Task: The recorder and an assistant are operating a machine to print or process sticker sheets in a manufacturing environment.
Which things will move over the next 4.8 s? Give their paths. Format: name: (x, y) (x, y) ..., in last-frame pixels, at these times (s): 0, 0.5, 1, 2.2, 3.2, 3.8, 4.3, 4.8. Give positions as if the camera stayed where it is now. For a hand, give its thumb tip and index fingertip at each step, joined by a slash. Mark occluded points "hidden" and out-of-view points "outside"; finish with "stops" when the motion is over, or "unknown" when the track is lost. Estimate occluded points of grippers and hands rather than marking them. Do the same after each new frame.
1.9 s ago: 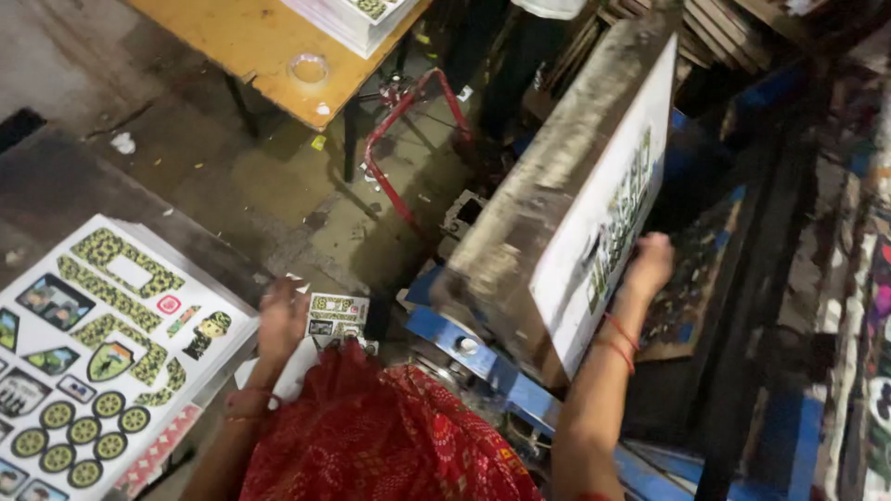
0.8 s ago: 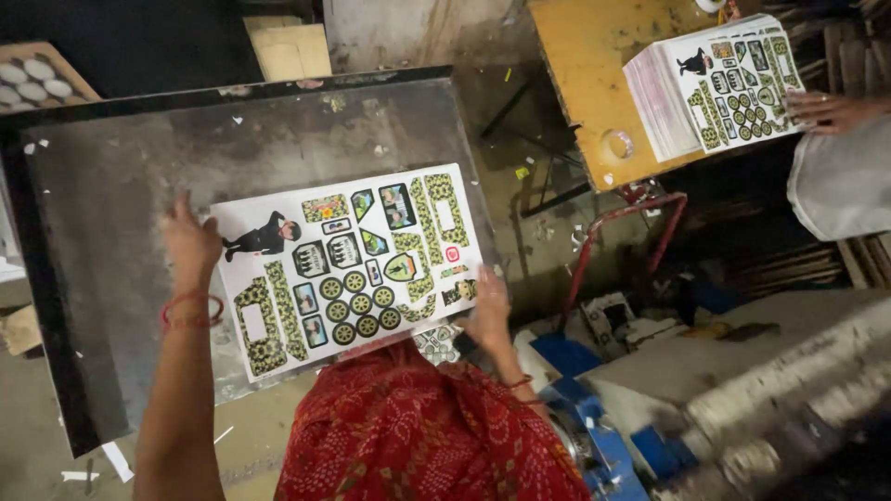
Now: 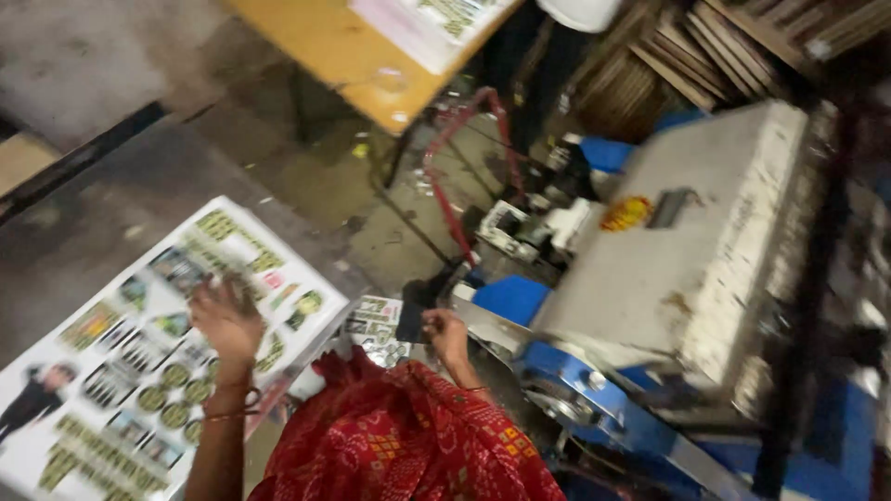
camouflage sticker sheet: (597, 189) (597, 189) (453, 211) (151, 377) (211, 369) (211, 369) hidden hidden
camouflage sticker sheet: outside outside outside hidden (607, 214) (202, 340) (173, 383) (166, 378)
left hand: (245, 299)/(216, 275) (382, 269)/(379, 254) (368, 256)/(364, 263) (4, 375)/outside (423, 300)/(422, 287) (90, 386)/(81, 385) outside (98, 344)/(68, 331)
right hand: (431, 326)/(429, 315) (722, 264)/(711, 259) (406, 290)/(412, 262) (325, 336)/(330, 291) (538, 240)/(559, 239) (319, 347)/(314, 328) (313, 355)/(305, 300) (369, 337)/(369, 316)

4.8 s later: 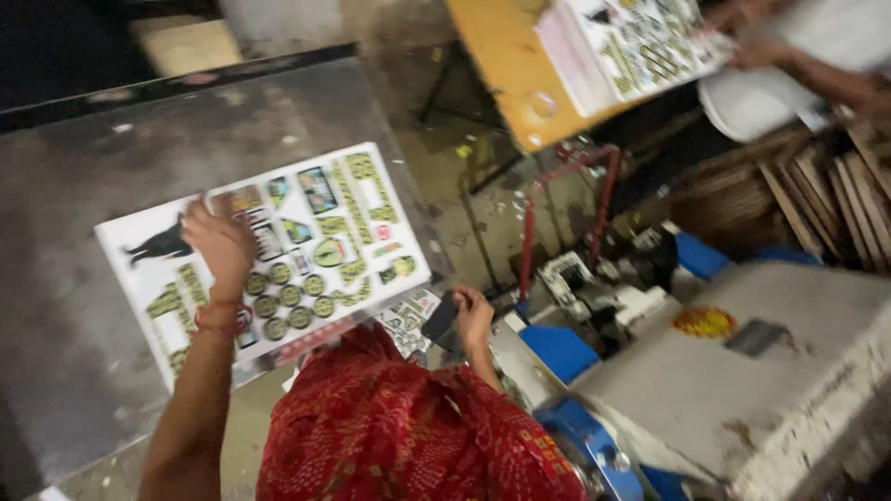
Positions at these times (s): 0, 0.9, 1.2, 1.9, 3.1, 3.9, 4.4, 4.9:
camouflage sticker sheet: hidden (733, 298) (596, 236) (317, 253) (345, 262) (345, 262) hidden hidden
camouflage sticker sheet: (647, 39) (647, 39) (647, 39) (647, 39) (647, 39) (326, 227) (278, 283) (270, 273)
left hand: (242, 218)/(226, 198) (519, 308)/(519, 300) (502, 259)/(499, 262) (148, 214)/(145, 213) (482, 273)/(481, 256) (209, 224)/(197, 223) (132, 255)/(112, 235) (173, 234)/(160, 229)
right hand: (454, 300)/(460, 281) (615, 283)/(632, 277) (523, 286)/(545, 260) (499, 284)/(492, 292) (835, 363)/(817, 348) (431, 274)/(431, 258) (405, 318)/(410, 252) (424, 301)/(440, 272)

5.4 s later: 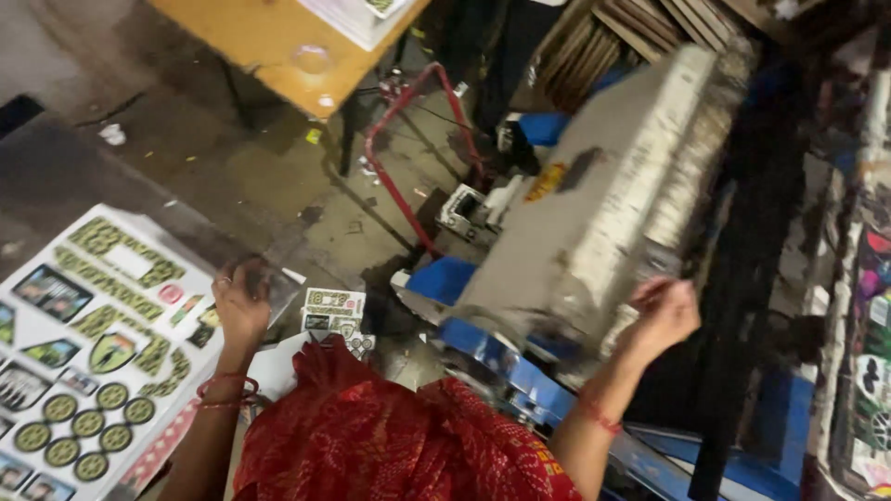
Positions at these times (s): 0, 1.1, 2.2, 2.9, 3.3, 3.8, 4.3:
camouflage sticker sheet: hidden (84, 391) (67, 403) (67, 403) (67, 403) hidden hidden
camouflage sticker sheet: outside outside hidden (530, 214) (230, 278) (65, 415) (90, 398)
left hand: (268, 285)/(260, 266) outside (177, 318)/(157, 297) (379, 312)/(378, 294) (123, 331)/(107, 335) outside outside
right hand: (665, 276)/(643, 278) (200, 365)/(190, 340) (369, 319)/(370, 314) (454, 252)/(479, 245) (280, 339)/(278, 321) (238, 364)/(223, 304) (255, 357)/(255, 310)

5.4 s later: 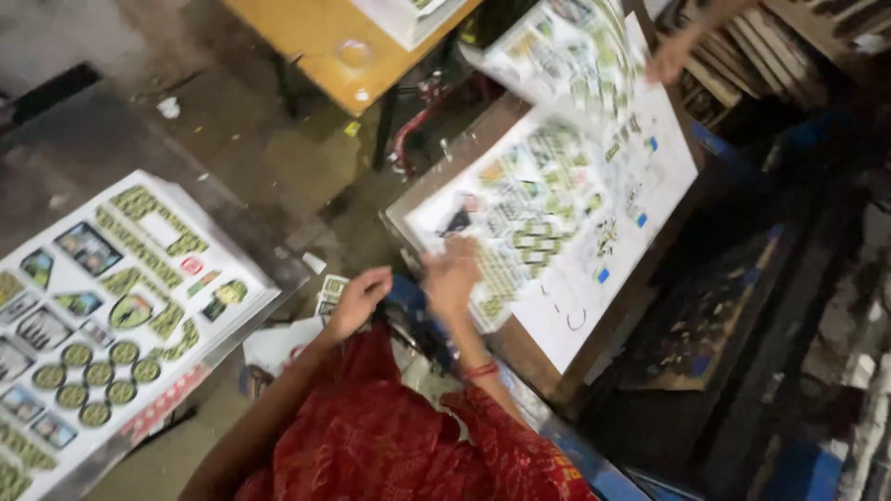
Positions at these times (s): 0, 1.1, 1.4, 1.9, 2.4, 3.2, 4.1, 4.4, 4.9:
camouflage sticker sheet: (522, 209) (110, 335) (100, 323) (100, 323) (100, 323) (100, 323) hidden hidden hidden
camouflage sticker sheet: (564, 63) hidden hidden hidden (595, 229) (62, 353) (96, 337) stops
camouflage sticker sheet: hidden outside outside outside outside outside hidden hidden (560, 250)
left hand: (382, 287)/(383, 277) outside outside (262, 270)/(253, 247) (382, 299)/(384, 283) outside (63, 300)/(37, 288) (258, 291)/(249, 268) (381, 308)/(384, 291)
right hand: (432, 260)/(455, 243) (250, 324)/(251, 264) (257, 327)/(268, 277) (568, 333)/(557, 334) (514, 254)/(542, 252) (206, 357)/(207, 323) (322, 323)/(332, 303) (552, 341)/(536, 344) (478, 267)/(506, 260)

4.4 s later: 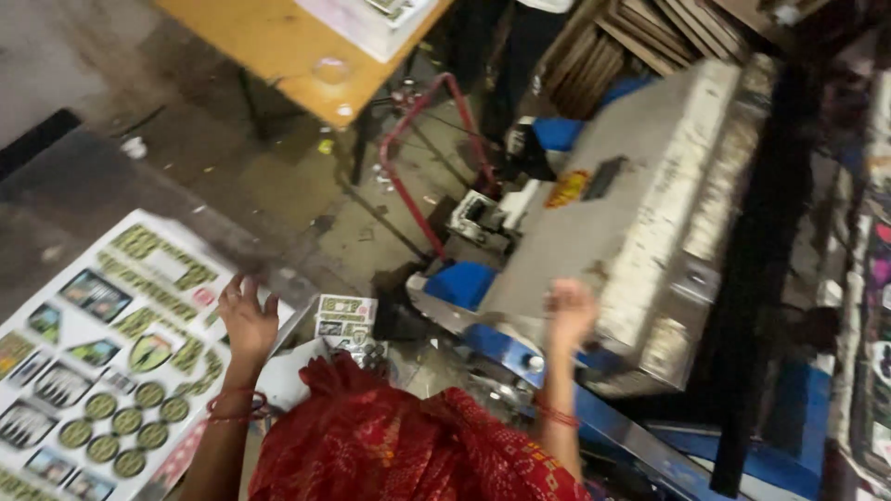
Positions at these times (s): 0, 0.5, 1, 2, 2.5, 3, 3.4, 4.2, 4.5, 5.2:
camouflage sticker sheet: hidden (550, 206) (203, 312) (97, 402) (97, 402) (97, 402) (97, 402) hidden hidden hidden
camouflage sticker sheet: outside outside outside hidden hidden (538, 211) (320, 248) (136, 382) (126, 382) (126, 382)
left hand: (275, 296)/(263, 275) (394, 292)/(393, 276) (90, 365)/(80, 365) outside (281, 316)/(269, 295) (401, 307)/(400, 293) (231, 290)/(217, 293) outside outside (356, 314)/(345, 294)
right hand: (564, 285)/(549, 292) (477, 237)/(501, 226) (294, 328)/(289, 313) (295, 345)/(295, 301) (608, 296)/(590, 305) (460, 252)/(484, 242) (350, 316)/(346, 300) (279, 346)/(282, 291) (275, 345)/(267, 298) (659, 237)/(650, 237)

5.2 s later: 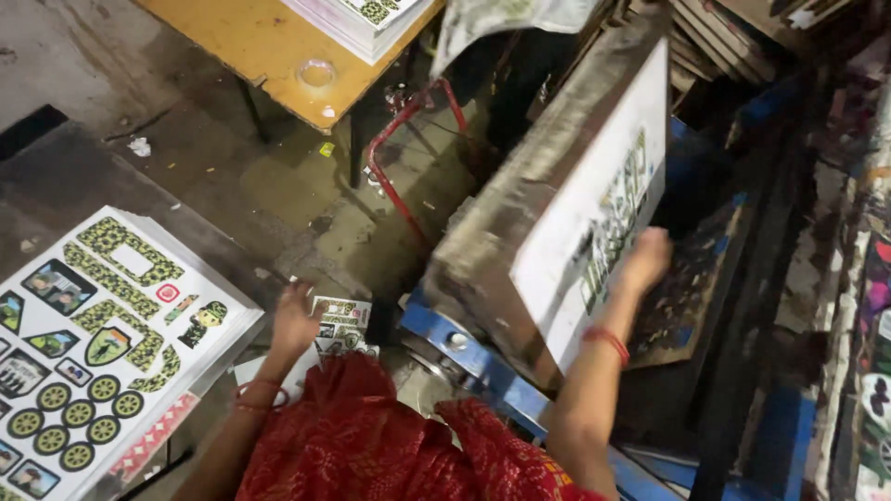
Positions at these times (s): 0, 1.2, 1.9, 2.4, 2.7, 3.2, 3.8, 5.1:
camouflage sticker sheet: (617, 223) (104, 389) (103, 381) (103, 381) (103, 381) (103, 381) hidden hidden
camouflage sticker sheet: (508, 21) (508, 21) (508, 21) (508, 21) (493, 223) (122, 331) (70, 404) (49, 411)
camouflage sticker sheet: hidden outside outside outside outside outside hidden (555, 209)
left hand: (322, 303)/(312, 283) outside (116, 330)/(85, 313) (343, 307)/(338, 288) (382, 309)/(384, 297) (20, 383)/(18, 384) outside (378, 311)/(374, 293)
right hand: (642, 235)/(634, 236) (228, 370)/(209, 303) (358, 315)/(351, 317) (673, 255)/(656, 256) (425, 260)/(444, 251) (239, 337)/(237, 316) (233, 361)/(226, 310) (480, 237)/(494, 235)

